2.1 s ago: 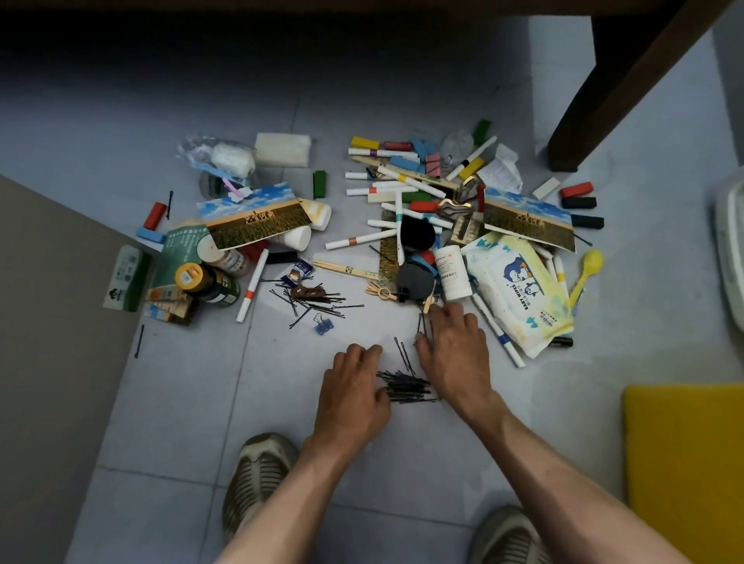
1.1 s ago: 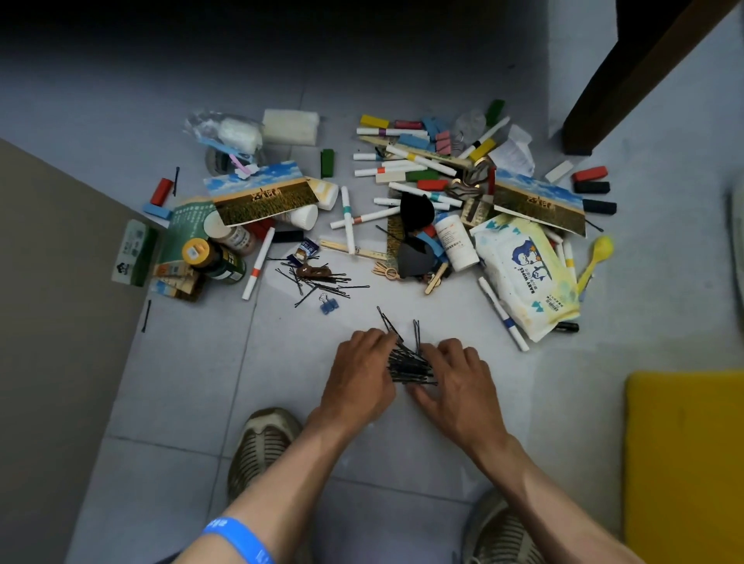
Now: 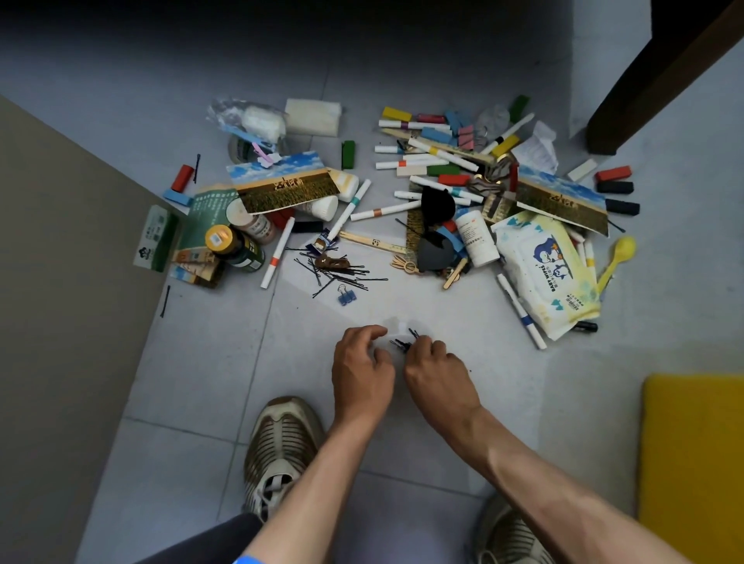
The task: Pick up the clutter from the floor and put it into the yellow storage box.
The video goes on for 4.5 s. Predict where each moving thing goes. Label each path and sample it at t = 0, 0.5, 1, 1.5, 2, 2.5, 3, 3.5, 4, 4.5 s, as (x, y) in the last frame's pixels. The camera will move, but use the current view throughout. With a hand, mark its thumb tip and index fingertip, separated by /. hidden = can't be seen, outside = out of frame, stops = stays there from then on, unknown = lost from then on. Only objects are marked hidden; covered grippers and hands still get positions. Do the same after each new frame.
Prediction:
bunch of black hairpins: (406, 343) (413, 343) (382, 356) (395, 361) (376, 359) (392, 346) (369, 360) (370, 371) stops
left hand: (375, 353)/(385, 330) (388, 299)/(429, 305) (369, 329)/(390, 327) (390, 332)/(403, 331) (366, 320)/(386, 331) (380, 316)/(406, 328) (358, 324)/(376, 332) (359, 334)/(377, 342) stops
right hand: (438, 377)/(429, 376) (410, 340)/(403, 333) (460, 387)/(461, 393) (408, 352)/(404, 360) (437, 371)/(438, 369) (397, 358)/(395, 363) (412, 354)/(415, 341) (430, 372)/(437, 353) (443, 358)/(448, 355) (438, 363)/(447, 367)

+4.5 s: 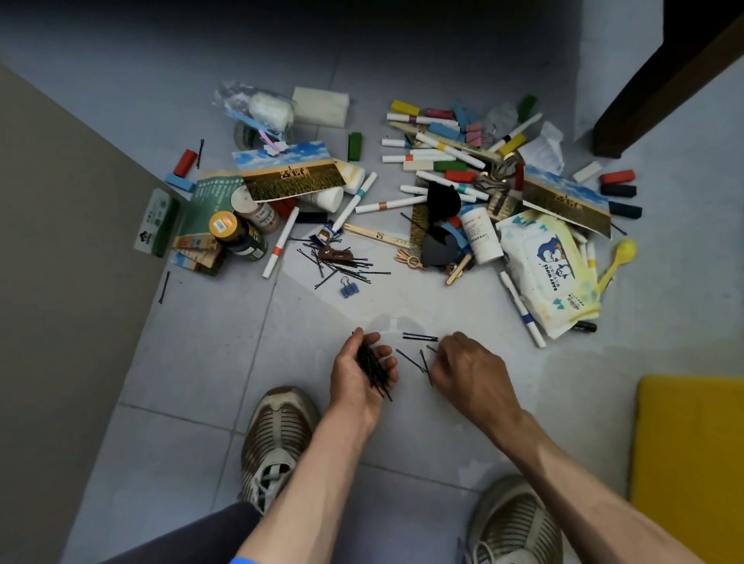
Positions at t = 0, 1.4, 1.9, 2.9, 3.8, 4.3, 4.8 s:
bunch of black hairpins: (372, 366) (378, 369) (429, 353) hidden hidden hidden hidden
pack of wet wipes: (549, 271) (549, 271) (549, 271) (549, 271) (527, 261) outside outside
left hand: (363, 330)/(382, 339) (369, 333)/(387, 339) (427, 312)/(448, 322) outside (521, 268)/(529, 261) outside (598, 324)/(614, 300)
right hand: (439, 358)/(448, 363) (450, 366)/(443, 367) (463, 351)/(465, 364) outside (531, 284)/(591, 247) outside (669, 371)/(705, 327)

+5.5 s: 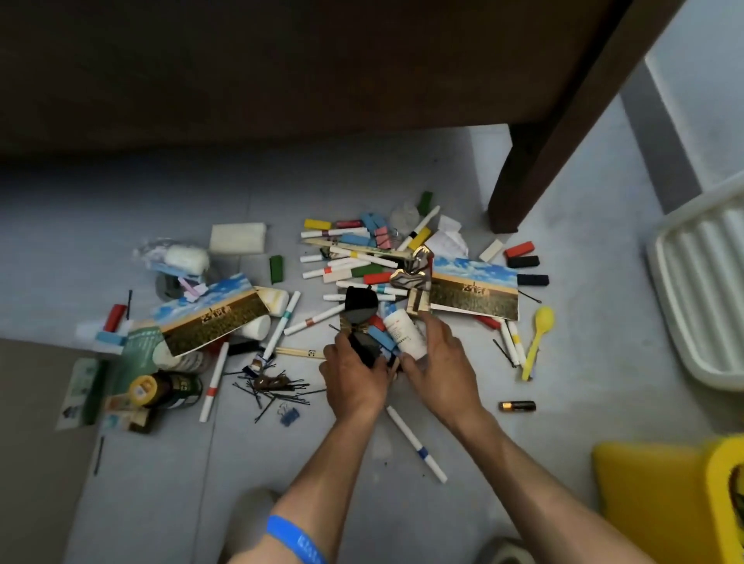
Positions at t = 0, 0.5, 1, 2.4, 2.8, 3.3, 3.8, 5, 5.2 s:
black sunglasses: (363, 326) (390, 340) (416, 324) hidden hidden hidden hidden hidden hidden
white pill bottle: (406, 334) (408, 342) (457, 346) outside stops
white marker with dark blue band: (416, 444) (416, 444) (416, 444) (436, 477) (412, 471) (376, 453) (386, 432) (333, 434) (365, 440)
wheat field postcard: (360, 341) (360, 341) (360, 341) (360, 341) (360, 341) (360, 341) (360, 341) (366, 353) (419, 366)
gold hair clip: (341, 371) (341, 371) (341, 371) (341, 371) (341, 371) (393, 388) (367, 411) (325, 419) (353, 415)
small cartoon hair clip: hidden hidden (416, 419) (416, 419) (416, 419) (407, 404) (368, 427) (329, 419) (360, 421)
left hand: (382, 355)/(350, 334) (405, 370)/(412, 350) (431, 376)/(447, 344) (427, 438)/(417, 440) (406, 437)/(402, 432) (359, 402)/(381, 406) (356, 378)/(383, 377) (314, 379)/(328, 386) (348, 374)/(362, 384)
right hand: (402, 356)/(418, 315) (399, 352)/(398, 336) (454, 359)/(446, 332) (501, 502)/(508, 502) (463, 472)/(473, 482) (407, 415)/(402, 378) (370, 380)/(372, 386) (397, 377)/(395, 367) (458, 401)/(452, 386)

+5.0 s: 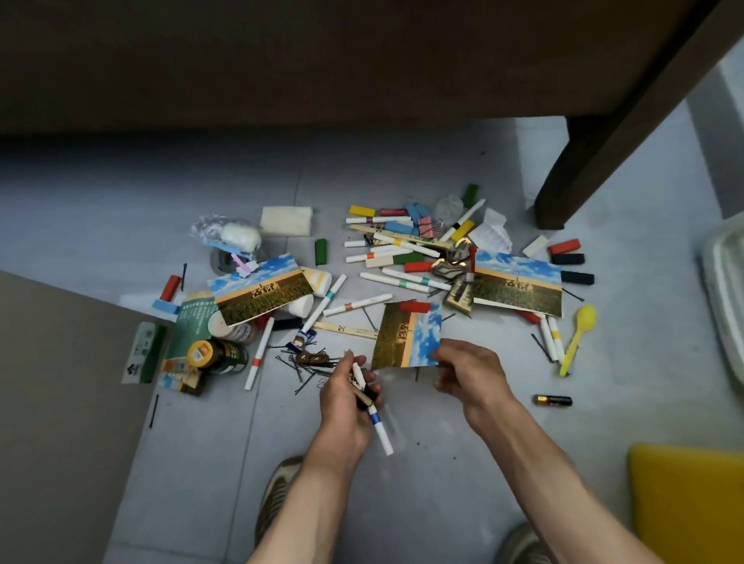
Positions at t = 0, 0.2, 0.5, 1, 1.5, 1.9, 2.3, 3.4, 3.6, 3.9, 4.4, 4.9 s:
white marker with dark blue band: (372, 408) (410, 421) outside hidden hidden hidden hidden hidden hidden hidden hidden hidden
wheat field postcard: (407, 335) (465, 346) outside hidden hidden hidden hidden hidden hidden hidden hidden hidden
gold hair clip: (362, 395) (392, 394) hidden hidden hidden hidden hidden hidden hidden hidden hidden hidden
small cartoon hair clip: (369, 394) (401, 397) (707, 488) hidden hidden hidden hidden hidden hidden hidden hidden hidden
white marker with teal band: (322, 305) (322, 305) (322, 305) (322, 305) (322, 305) (322, 305) (322, 305) (379, 307) (376, 305) (346, 315) (360, 292) (318, 307)
white marker with orange band: (357, 305) (357, 305) (357, 305) (357, 305) (357, 305) (357, 305) (357, 305) (376, 300) (368, 306) (354, 318) hidden hidden
bunch of white markers: hidden hidden hidden hidden hidden (402, 280) (402, 280) (385, 281) (380, 293) (389, 305) (338, 310) (325, 331)
wrapped chopsticks: (345, 330) (345, 330) (345, 330) (345, 330) (345, 330) (356, 332) (369, 346) (405, 362) stops
red block: (415, 306) (417, 297) (417, 297) (417, 297) (417, 297) (417, 297) (417, 297) (402, 306) (395, 328) (398, 337) stops
left hand: (356, 355)/(369, 363) (391, 352)/(406, 362) (721, 414)/outside outside (464, 372)/(469, 361) (321, 382)/(305, 365) (348, 362)/(348, 350) (373, 319)/(365, 306) (371, 320)/(367, 318) (356, 330)/(362, 327) (397, 299)/(404, 313) (333, 306)/(339, 301)
right hand: (436, 360)/(434, 350) (501, 383)/(496, 368) outside outside (508, 405)/(505, 389) (399, 357)/(393, 332) (408, 369)/(412, 362) (394, 299)/(405, 278) (388, 312)/(404, 303) (396, 323)/(408, 318) (370, 345)/(357, 333) (402, 356)/(390, 336)

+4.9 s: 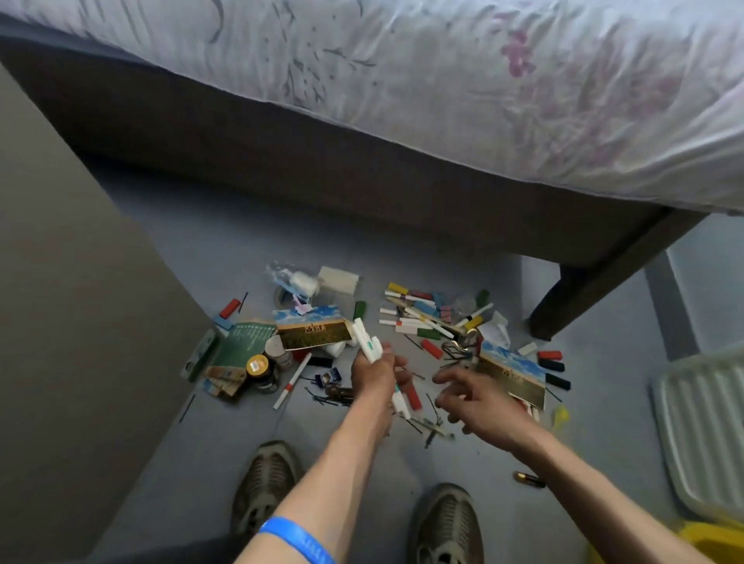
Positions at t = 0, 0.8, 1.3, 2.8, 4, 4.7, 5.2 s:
white marker with teal band: (372, 349) (351, 334) (362, 335) (352, 327) (354, 266) (348, 268) (349, 274)
bunch of white markers: (378, 366) (354, 346) (366, 347) (366, 345) (361, 279) (356, 281) (358, 289)
white marker with purple band: hidden (399, 308) (408, 322) stops
white marker with light blue band: hidden hidden (380, 317) (375, 297) stops
left hand: (386, 350)/(390, 347) (362, 329)/(364, 334) (384, 320)/(383, 331) (371, 328)/(360, 323) (366, 264)/(357, 260) (359, 268)/(352, 262) (362, 274)/(355, 268)
right hand: (437, 395)/(430, 379) (410, 333)/(410, 315) (387, 329)/(385, 327) (422, 341)/(404, 315) (403, 253)/(407, 224) unknown

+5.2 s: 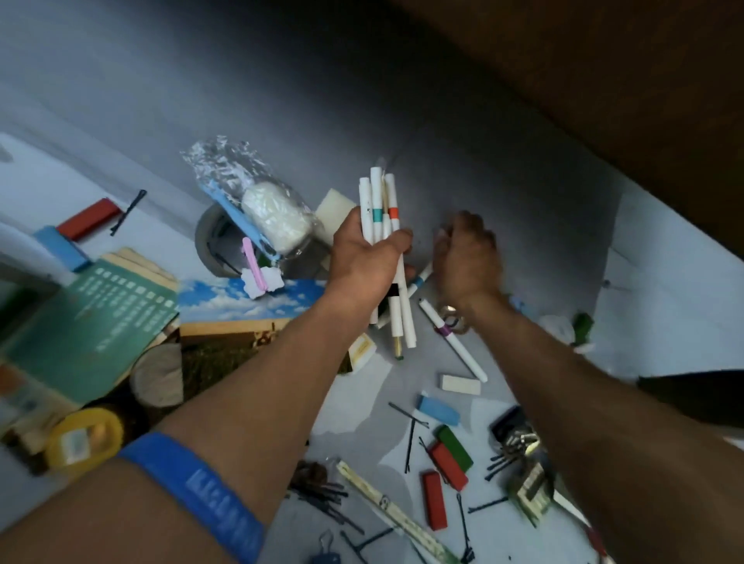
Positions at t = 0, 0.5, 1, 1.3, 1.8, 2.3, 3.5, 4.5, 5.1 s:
wheat field postcard: (244, 326) (257, 341) (326, 323) (336, 333) stops
white marker with teal band: (378, 224) (326, 355) (412, 351) (406, 375) outside hidden hidden hidden hidden
bunch of white markers: (386, 258) (339, 378) (387, 365) (377, 393) (665, 508) hidden hidden hidden hidden
white marker with purple band: (452, 340) (431, 390) (449, 394) (433, 379) outside hidden hidden hidden hidden
white marker with light blue band: (416, 283) (416, 283) (417, 338) (417, 366) (700, 445) hidden hidden hidden hidden
light blue block: (439, 409) (439, 409) (518, 442) (592, 473) outside hidden hidden hidden hidden
pink binder clip: (523, 352) (523, 352) (523, 352) (523, 352) (523, 352) (523, 352) (523, 352) (523, 352) (496, 422)
left hand: (406, 235)/(397, 218) (373, 388)/(361, 371) (411, 391)/(401, 364) (413, 421)/(404, 397) outside unknown
right hand: (445, 231)/(455, 222) (474, 374)/(469, 361) (431, 402)/(445, 383) (445, 391)/(448, 389) outside unknown

